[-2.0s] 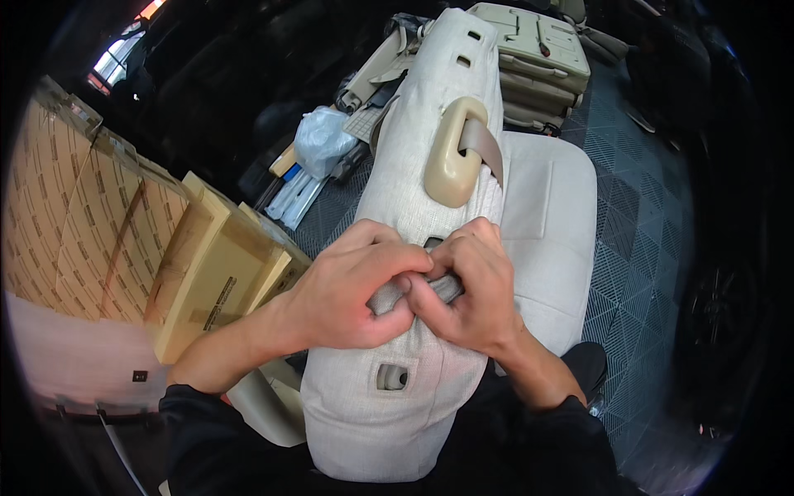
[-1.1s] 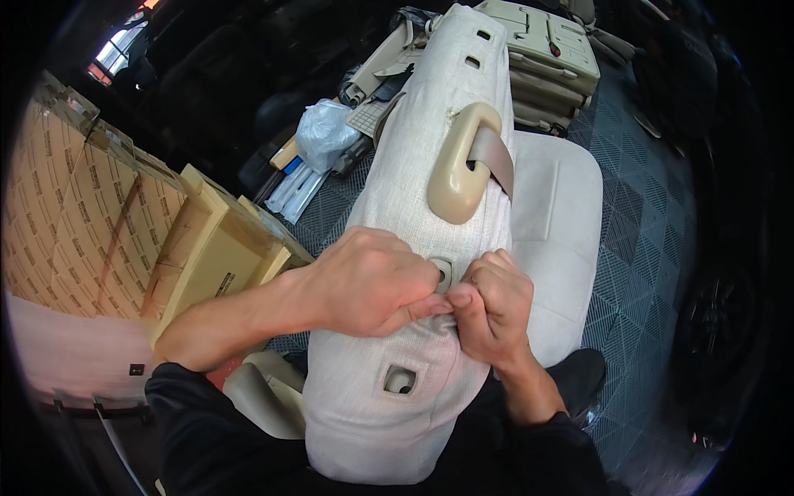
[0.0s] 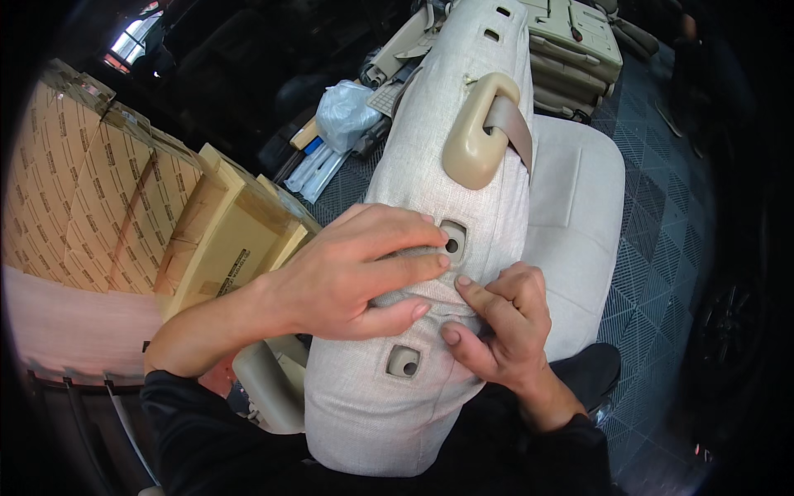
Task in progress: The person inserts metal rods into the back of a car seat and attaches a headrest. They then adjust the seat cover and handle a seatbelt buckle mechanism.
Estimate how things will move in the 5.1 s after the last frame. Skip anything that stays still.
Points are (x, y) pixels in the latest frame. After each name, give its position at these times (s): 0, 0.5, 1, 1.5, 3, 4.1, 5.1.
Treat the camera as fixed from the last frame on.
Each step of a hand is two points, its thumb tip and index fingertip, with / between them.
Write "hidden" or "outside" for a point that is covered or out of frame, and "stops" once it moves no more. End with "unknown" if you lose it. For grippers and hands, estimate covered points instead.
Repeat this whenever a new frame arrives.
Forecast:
light grey fabric seat cover: (437, 201) (434, 206) (443, 208) (447, 191) (405, 193) (409, 181) (405, 218)
left hand: (416, 309)/(438, 266) (410, 344)/(425, 284) (420, 349)/(435, 286) (459, 262)/(459, 230) (377, 371)/(368, 269) (371, 361)/(398, 243) (197, 422)/(195, 417)
right hand: (445, 327)/(465, 287) (431, 343)/(466, 293) (468, 275)/(474, 221) (470, 281)/(476, 226) (432, 269)/(434, 243) (404, 311)/(428, 236) (452, 256)/(456, 216)

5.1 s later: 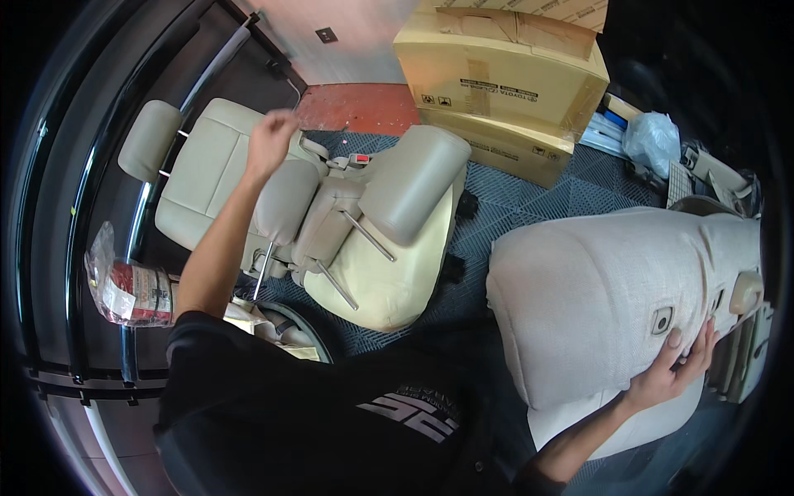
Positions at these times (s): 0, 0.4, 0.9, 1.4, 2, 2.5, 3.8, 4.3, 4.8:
small grey headrest with metal rods: (285, 201) (292, 200) (267, 193) (271, 9) hidden hidden (263, 198) (255, 199) (263, 200)
left hand: (323, 116)/(325, 112) (272, 176)/(254, 174) (232, 201)/(233, 223) (175, 73)/(203, 68) unknown
right hand: (681, 333)/(705, 322) (692, 330)/(710, 322) (688, 322)/(709, 313) (665, 312)/(700, 305) (666, 307)/(697, 303) (671, 308)/(702, 304) (684, 328)/(704, 315) (690, 342)/(709, 329) (699, 341)/(716, 330)

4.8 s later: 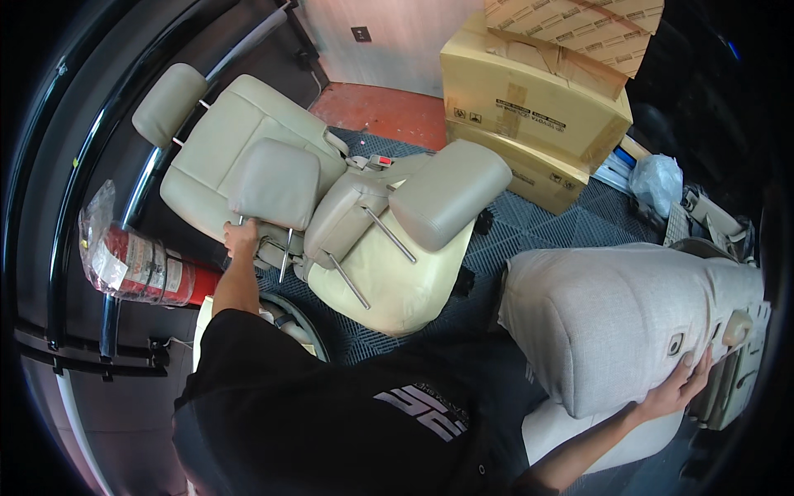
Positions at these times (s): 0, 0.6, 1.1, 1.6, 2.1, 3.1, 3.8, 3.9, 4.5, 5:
large grey-beige headrest with metal rods: (450, 193) (450, 193) (450, 193) (450, 193) (378, 107) (742, 126) hidden hidden hidden hidden
left hand: (251, 219)/(232, 222) (258, 197)/(221, 208) (341, 214)/(320, 173) (448, 233)/(442, 170) (352, 102)/(337, 87) (676, 25)/(701, 50) unknown
right hand: (694, 356)/(708, 349) (690, 356)/(705, 347) (695, 356)/(708, 347) (690, 358)/(704, 349) (682, 356)/(699, 347) (672, 376)/(701, 365) (668, 369)/(692, 352) (671, 365)/(693, 349) (683, 378)/(696, 357) unknown

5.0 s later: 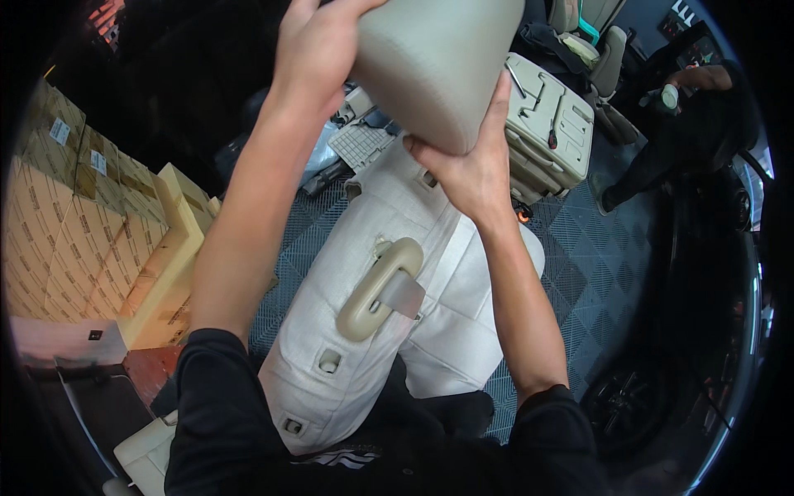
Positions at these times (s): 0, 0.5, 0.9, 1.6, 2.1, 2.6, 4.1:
light grey fabric seat cover: (360, 260) (360, 260) (376, 247) (379, 241) (371, 253) (370, 258) (371, 247)
large grey-beige headrest with metal rods: (440, 62) (639, 89) (583, 104) (574, 104) (579, 128) (557, 125) (561, 114)
left hand: outside (453, 172)/(437, 113) (436, 212)/(420, 142) (434, 213)/(417, 143) (426, 214)/(426, 182) (418, 217)/(421, 194) (418, 220)/(401, 209)
right hand: (418, 143)/(501, 79) (675, 193)/(600, 136) (609, 162)/(545, 133) (558, 149)/(513, 132) (553, 178)/(506, 143) (520, 187)/(480, 147) (535, 173)/(482, 141)

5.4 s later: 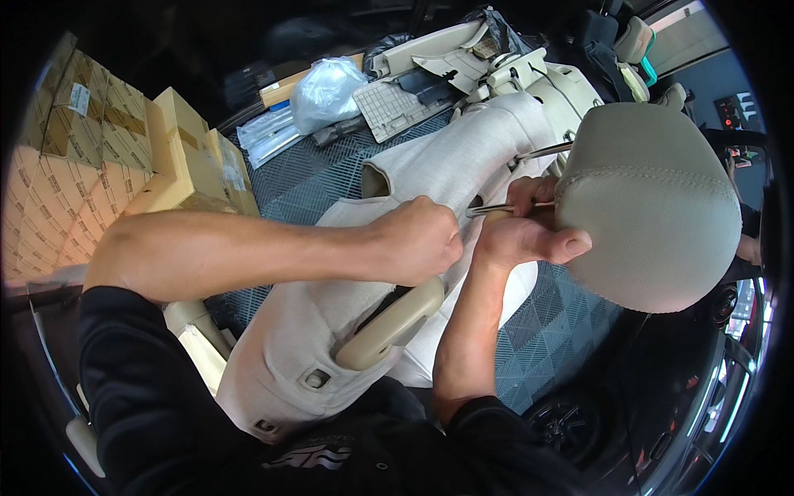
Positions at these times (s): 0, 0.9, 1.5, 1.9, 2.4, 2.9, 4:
light grey fabric seat cover: (391, 254) (392, 255) (391, 267) (388, 265) (381, 272) (389, 266) (396, 261)
large grey-beige headrest with metal rods: (648, 205) (657, 202) (658, 199) (655, 192) (646, 188) (645, 181) (631, 236)
left hand: (450, 240)/(425, 247) (448, 251)/(425, 254) (446, 243)/(458, 211) (446, 235)/(462, 212) (447, 234)/(435, 232) (457, 238)/(439, 243) (453, 259)/(477, 219)
right hand: (582, 251)/(537, 190) (617, 276)/(563, 200) (609, 255)/(560, 179) (598, 241)/(546, 182) (563, 220)/(525, 179) (577, 238)/(530, 180) (541, 310)/(540, 227)

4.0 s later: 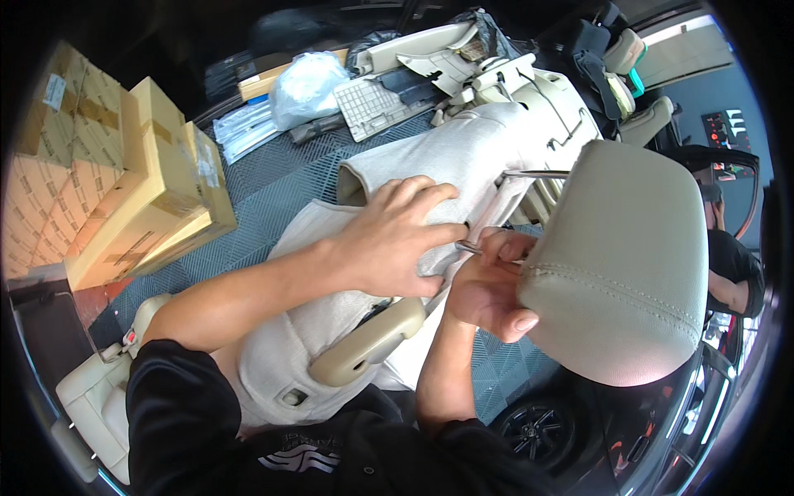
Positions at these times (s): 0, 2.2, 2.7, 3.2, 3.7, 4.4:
light grey fabric seat cover: (372, 273) (388, 259) (405, 235) (398, 247) (397, 253) (416, 234)
large grey-beige headrest with metal rods: (620, 260) (609, 277) (610, 275) (615, 270) (605, 273) (596, 294)
left hand: (431, 272)/(457, 232) (429, 270)/(408, 265) (414, 275)/(391, 274) (422, 276)/(394, 275) (426, 272)/(398, 268) (404, 280)/(389, 281)
right hand: (524, 333)/(526, 246) (495, 233)/(479, 240) (483, 244)/(481, 260) (484, 239)/(485, 258) (481, 244)/(478, 256) (480, 278)/(478, 283)

